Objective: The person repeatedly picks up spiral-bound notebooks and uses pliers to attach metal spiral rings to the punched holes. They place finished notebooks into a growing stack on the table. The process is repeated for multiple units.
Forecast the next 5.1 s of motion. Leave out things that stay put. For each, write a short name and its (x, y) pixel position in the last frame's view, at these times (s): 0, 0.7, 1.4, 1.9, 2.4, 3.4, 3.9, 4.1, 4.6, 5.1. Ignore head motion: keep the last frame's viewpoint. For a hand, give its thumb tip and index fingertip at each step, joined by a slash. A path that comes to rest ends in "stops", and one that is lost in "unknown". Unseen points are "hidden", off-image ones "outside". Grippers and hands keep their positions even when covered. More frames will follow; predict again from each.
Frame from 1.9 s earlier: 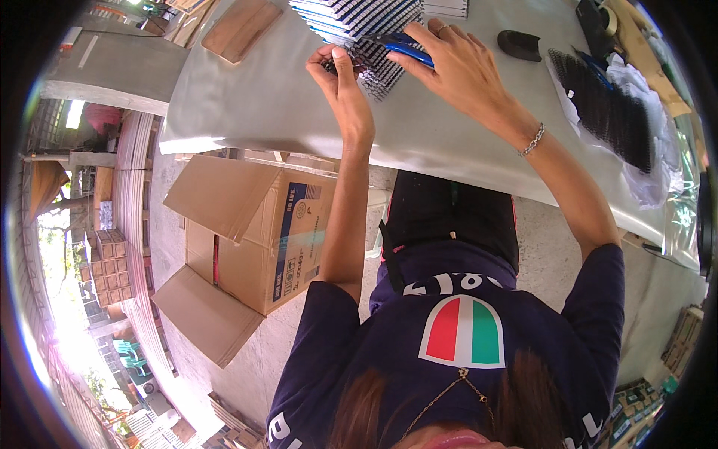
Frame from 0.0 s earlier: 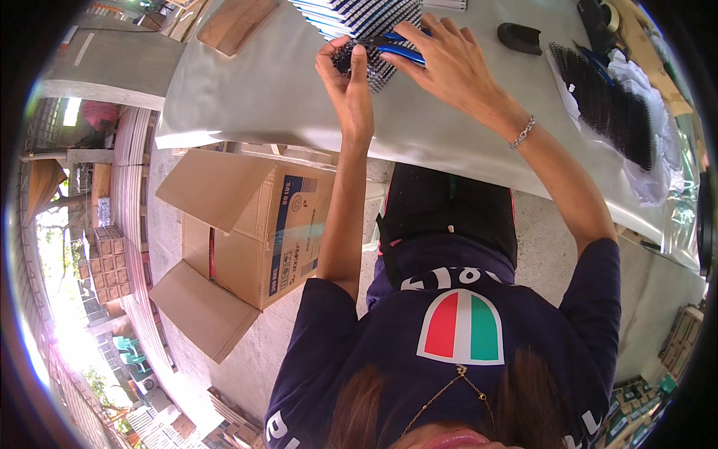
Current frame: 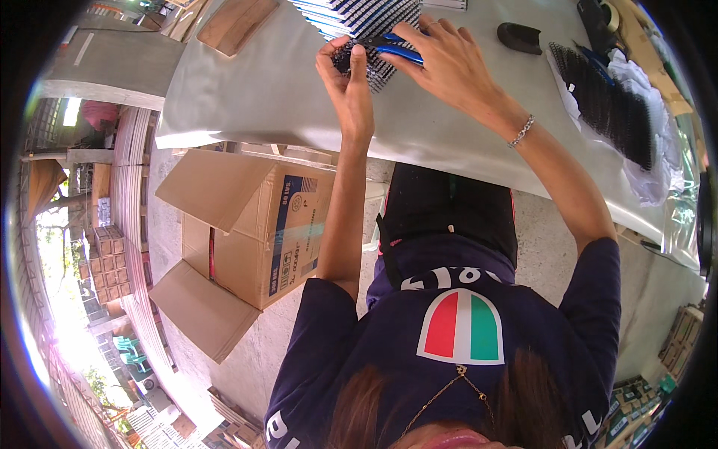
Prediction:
blue-handled cutting pliers: (392, 46) (398, 49) (403, 57) (405, 62) (404, 61) (403, 70) (409, 71) (405, 70) (400, 76) (406, 77)
bunch of black spiral coil offcuts: (342, 58) (348, 65) (350, 70) (349, 76) (353, 76) (355, 82) stops
left hand: (355, 48)/(343, 40) (363, 53)/(352, 47) (367, 59)/(356, 53) (364, 63)/(352, 57) (369, 65)/(360, 58) (373, 69)/(363, 64) (376, 72)/(360, 65) (376, 73)/(363, 68) (371, 72)/(361, 67) (375, 75)/(357, 67)
right hand: (386, 60)/(397, 34) (392, 67)/(403, 39) (398, 71)/(408, 48) (403, 78)/(412, 48) (400, 76)/(408, 47) (398, 83)/(411, 68) (403, 87)/(413, 58) (401, 86)/(411, 57) (396, 88)/(408, 69) (402, 91)/(413, 66)

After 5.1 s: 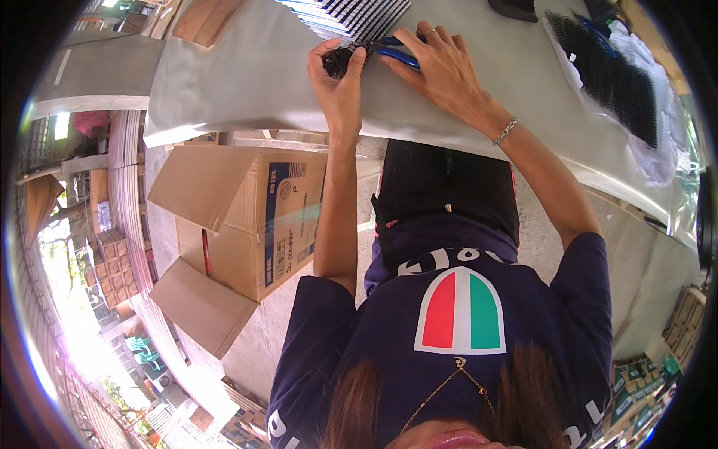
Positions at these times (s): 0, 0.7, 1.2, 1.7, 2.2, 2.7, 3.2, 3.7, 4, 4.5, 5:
left hand: (357, 50)/(337, 43) (356, 53)/(345, 50) (348, 53)/(338, 50) (347, 54)/(341, 47) (348, 55)/(340, 47) (372, 61)/(347, 50) (366, 60)/(351, 53) (366, 59)/(352, 51) (366, 58)/(351, 52) (360, 63)/(349, 57) (357, 63)/(347, 56)
right hand: (387, 65)/(398, 37) (387, 64)/(398, 35) (392, 65)/(405, 43) (389, 68)/(396, 40) (397, 67)/(407, 44) (392, 70)/(399, 42) (394, 67)/(403, 41) (393, 67)/(403, 43) (390, 66)/(402, 49) (403, 69)/(412, 48) (396, 72)/(405, 51)

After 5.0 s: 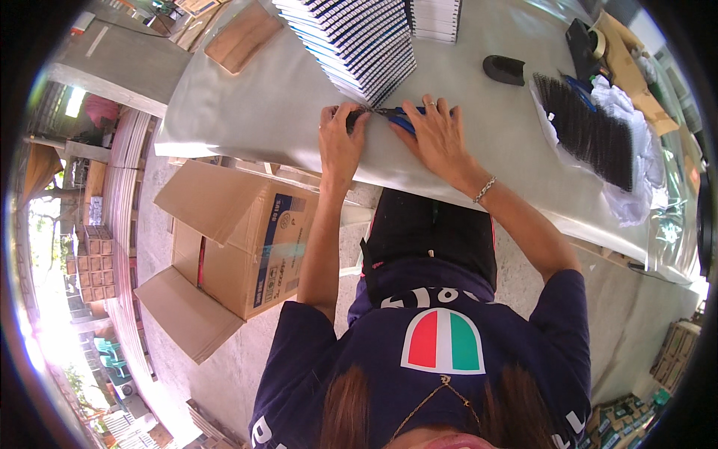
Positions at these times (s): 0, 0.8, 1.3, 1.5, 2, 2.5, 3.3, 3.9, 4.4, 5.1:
blue-handled cutting pliers: (397, 116) (393, 115) (467, 95) (468, 93) (474, 96) (474, 96) (474, 96) (474, 96) (474, 96) (482, 83)
bunch of black spiral coil offcuts: (352, 119) (359, 115) (366, 118) (380, 126) (409, 124) (467, 126) (512, 117) hidden hidden hidden
left hand: (365, 115)/(357, 107) (370, 116)/(363, 109) (376, 125)/(372, 116) (389, 131)/(387, 121) (416, 129)/(416, 119) (467, 140)/(472, 123) (527, 133)/(532, 113) (457, 133)/(469, 122) (314, 68)/(305, 55) outside
right hand: (397, 127)/(407, 109) (394, 123)/(408, 113) (457, 109)/(471, 87) (451, 114)/(462, 91) (439, 120)/(440, 108) (486, 115)/(455, 107) (520, 112)/(517, 101) unknown

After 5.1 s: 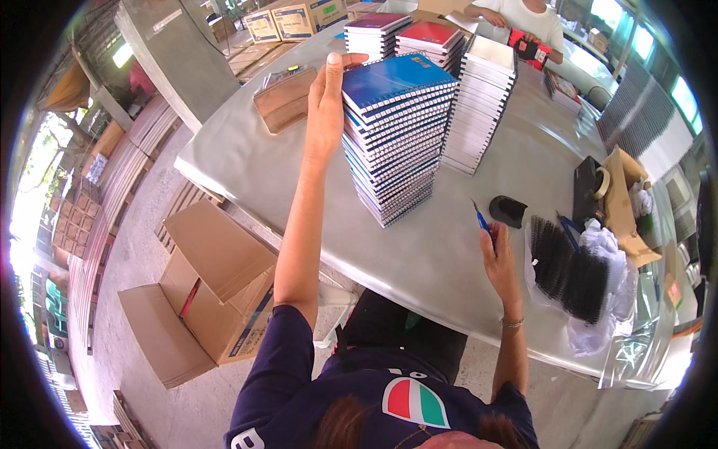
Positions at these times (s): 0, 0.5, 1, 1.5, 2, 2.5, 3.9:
blue-handled cutting pliers: (484, 222) (453, 180) (398, 149) (395, 152) (387, 151) (406, 164) (394, 160)
left hand: (328, 53)/(362, 64) (327, 65)/(361, 66) (345, 70)/(380, 85) (338, 69)/(381, 84) (337, 69)/(381, 84) (335, 69)/(379, 83) (331, 66)/(371, 81)
right hand: (478, 236)/(485, 225) (443, 193)/(447, 174) (389, 178)/(419, 134) (382, 179)/(412, 135) (375, 181)/(398, 147) (394, 190)/(419, 150) (384, 185)/(410, 147)

